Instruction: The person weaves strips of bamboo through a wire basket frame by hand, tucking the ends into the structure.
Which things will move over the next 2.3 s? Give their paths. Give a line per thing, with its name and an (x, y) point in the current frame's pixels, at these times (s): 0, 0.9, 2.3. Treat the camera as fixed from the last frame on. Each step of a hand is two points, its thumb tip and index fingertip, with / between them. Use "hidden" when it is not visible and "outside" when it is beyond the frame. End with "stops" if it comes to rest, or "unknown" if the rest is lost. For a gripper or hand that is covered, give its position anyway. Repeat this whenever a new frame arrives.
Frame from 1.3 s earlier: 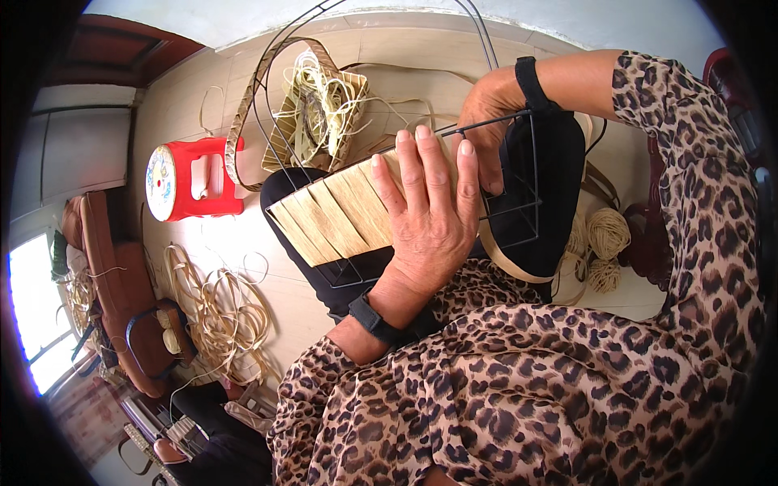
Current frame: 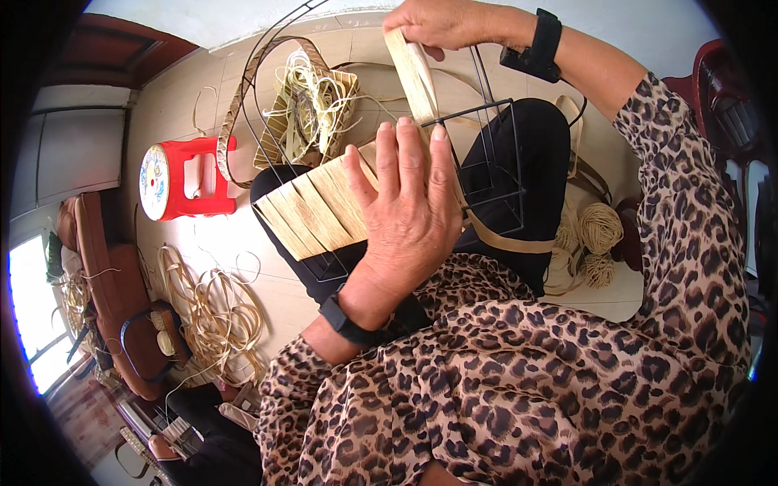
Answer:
long flat tan weaving strip: (416, 79) (397, 58) (431, 54)
left hand: (451, 169)/(442, 116) (431, 91)/(427, 103) (455, 72)/(459, 88)
right hand: (400, 64)/(404, 67) (369, 28)/(363, 20) outside/(391, 8)

